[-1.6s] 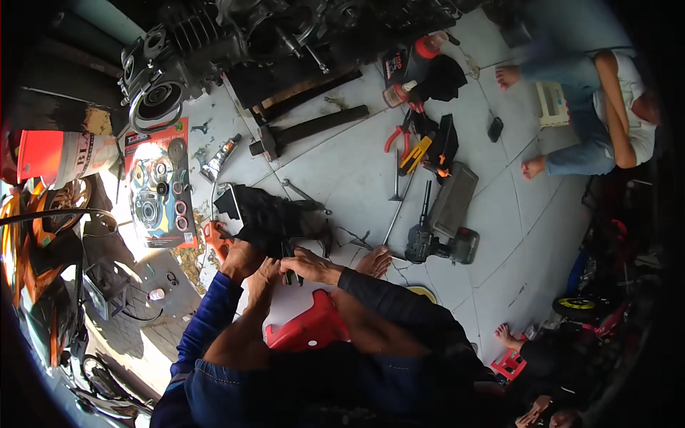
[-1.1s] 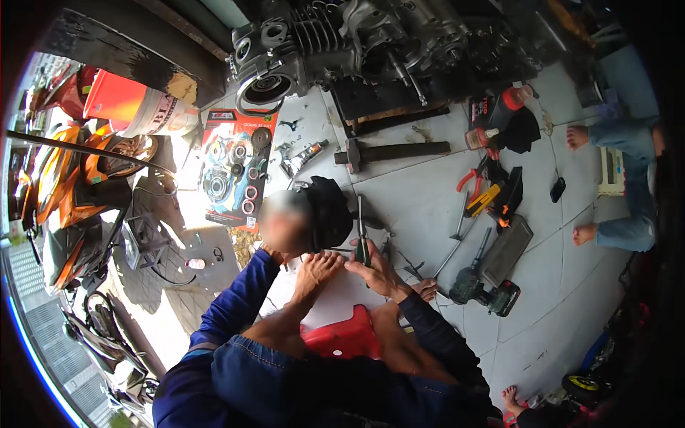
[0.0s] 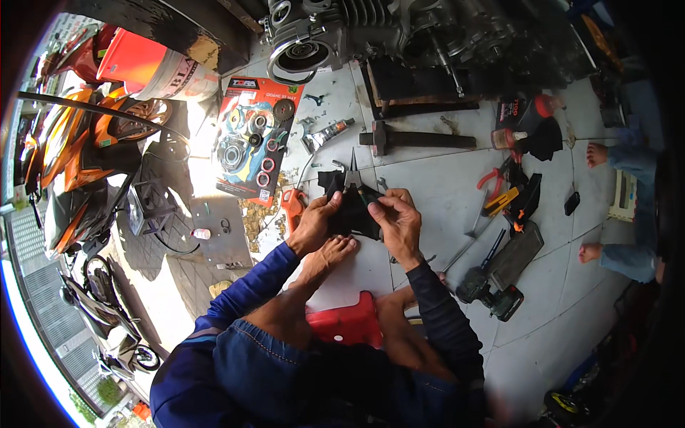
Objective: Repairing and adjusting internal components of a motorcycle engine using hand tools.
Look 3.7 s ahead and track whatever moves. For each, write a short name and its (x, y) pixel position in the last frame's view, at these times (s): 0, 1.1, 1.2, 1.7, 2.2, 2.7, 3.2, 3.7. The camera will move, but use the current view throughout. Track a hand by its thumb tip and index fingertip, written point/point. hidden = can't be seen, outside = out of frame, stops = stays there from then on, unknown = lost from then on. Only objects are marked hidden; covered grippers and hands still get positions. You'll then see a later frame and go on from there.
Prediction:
green-handled circlip pliers: (359, 187) (341, 170) (343, 176) (341, 140) (311, 101) (315, 98) (316, 93) (314, 89)
black rag: (351, 212) (354, 220) (354, 224) (341, 224) stops
left hand: (336, 193)/(352, 200) (346, 210)/(354, 210) (345, 216)/(351, 215) (314, 205)/(308, 183) (243, 96)/(241, 86) (243, 50)/(243, 38) (286, 2)/outside outside
right hand: (372, 205)/(379, 202) (346, 194)/(347, 204) (342, 195)/(344, 201) (335, 190)/(324, 164) (323, 139)/(305, 125) (334, 136)/(315, 123) (332, 117)/(324, 109) (309, 108)/(315, 112)

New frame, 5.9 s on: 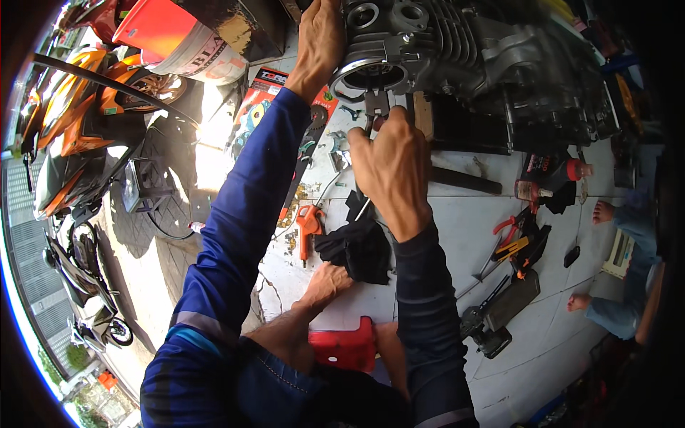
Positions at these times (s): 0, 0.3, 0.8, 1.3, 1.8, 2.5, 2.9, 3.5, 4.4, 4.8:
right hand: (362, 132)/(383, 130) (368, 123)/(374, 126) (379, 114)/(362, 129) (391, 108)/(357, 119) (397, 111)/(357, 115) (375, 131)/(402, 132) (360, 143)/(379, 140) (400, 133)/(356, 109) (378, 139)/(351, 126) (363, 145)/(406, 105)

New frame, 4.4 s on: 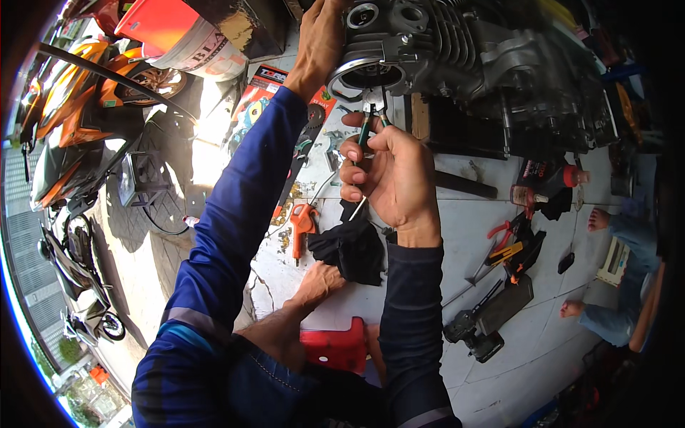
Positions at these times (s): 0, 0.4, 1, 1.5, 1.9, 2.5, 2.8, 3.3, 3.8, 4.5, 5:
green-handled circlip pliers: (372, 116) (376, 111) (368, 112) (371, 114) (371, 114) (375, 119) (382, 119) stops
left hand: outside outside outside outside outside (323, 32)/(340, 37) (342, 66)/(348, 57) (362, 75)/(367, 70) (358, 77)/(369, 65) (367, 22)/(365, 14) (365, 25)/(362, 17)
right hand: (373, 139)/(348, 125) (359, 144)/(403, 106) (367, 124)/(363, 140) (387, 114)/(385, 142) (382, 117)/(385, 146) (384, 120)/(385, 146) (394, 120)/(393, 144) (400, 121)/(391, 141) (398, 119)/(387, 136) (395, 123)/(387, 144) (395, 120)/(384, 139)

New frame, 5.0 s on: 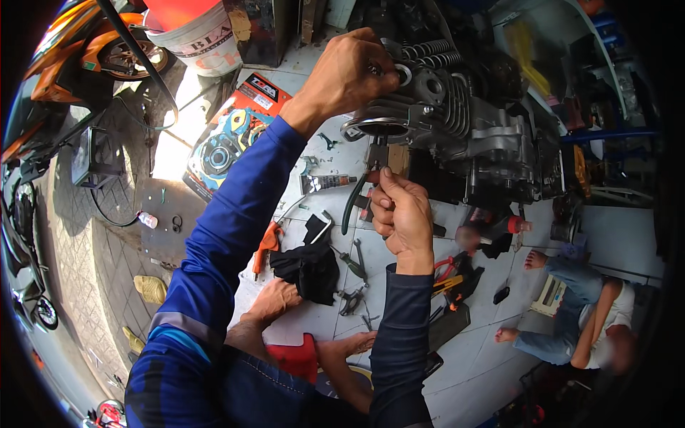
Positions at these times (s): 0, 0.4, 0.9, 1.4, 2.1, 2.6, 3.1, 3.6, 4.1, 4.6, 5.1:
green-handled circlip pliers: (377, 165) (377, 162) (378, 164) (381, 164) (382, 164) (380, 171) (382, 174) (391, 179) (392, 173) (392, 179) (399, 264)
left hand: (391, 80)/(388, 71) (392, 79)/(386, 69) (390, 75)/(384, 66) (387, 74)/(380, 67) (385, 76)/(380, 68) (339, 78)/(336, 77) (337, 177)/(348, 201) (347, 184)/(355, 204) (351, 180)/(361, 201) (347, 190)/(353, 209) (304, 223)/(303, 216)
right hand: (387, 166)/(374, 180) (386, 166)/(373, 180) (383, 166)/(370, 181) (378, 166)/(367, 183) (378, 167)/(364, 182) (374, 173)/(357, 187) (378, 174)/(359, 186) (377, 170)/(366, 195) (378, 166)/(363, 177) (377, 177)/(364, 188) (402, 267)/(396, 272)

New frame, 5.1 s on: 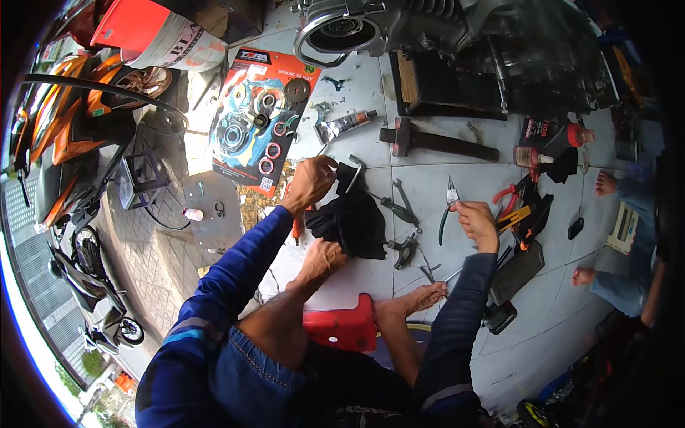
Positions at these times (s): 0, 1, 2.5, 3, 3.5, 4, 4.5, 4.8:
black rag: (350, 224) (350, 224) (355, 216) (350, 219) (339, 231) (361, 235) (374, 218) (377, 218)
left hand: (334, 175)/(333, 167) (342, 58)/(325, 49) (341, 52)/(353, 35) (346, 55)/(354, 43) (349, 52)/(352, 43) (322, 61)/(330, 44) (292, 106)/(281, 93) (307, 100)/(283, 81)
right hand: (457, 204)/(452, 211) (399, 162)/(406, 154) (321, 239)/(326, 236) (326, 251)/(327, 241) (308, 274)/(318, 269) (338, 271)/(343, 263) (364, 223)/(367, 214) (365, 223)/(368, 214)

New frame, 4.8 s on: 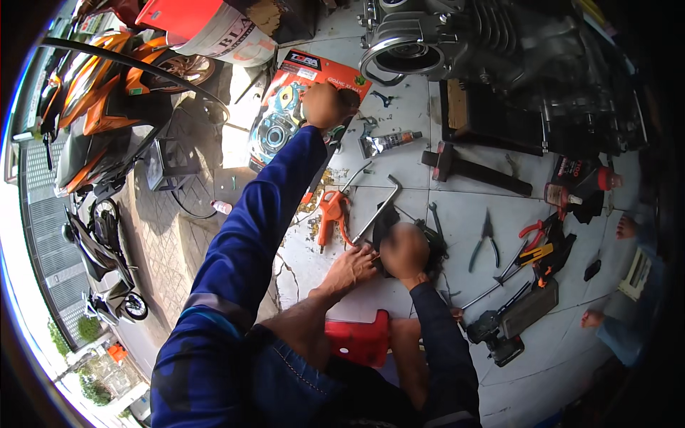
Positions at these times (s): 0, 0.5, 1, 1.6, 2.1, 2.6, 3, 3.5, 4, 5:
green-handled circlip pliers: (487, 235) (487, 235) (487, 235) (487, 235) (487, 235) (485, 234) (488, 237) (404, 125) (421, 115) (415, 96)
dark toothed cam sprocket: (348, 102) (340, 108) (368, 140) (376, 138) (336, 154) stops
left hand: (353, 112)/(331, 89) (325, 107)/(321, 95) (343, 130)/(338, 113) (353, 127)/(346, 110) (327, 145)/(323, 136) (315, 85)/(315, 80) (367, 21)/outside outside outside (378, 10)/(380, 2)
right hand: (394, 241)/(399, 233) (392, 239)/(398, 232) (393, 238)/(398, 233) (393, 239)/(398, 233) (391, 239)/(396, 233) (471, 257)/(488, 249) (479, 254)/(480, 250) (421, 184)/(385, 135) (451, 169)/(419, 130) (408, 131)/(407, 127)

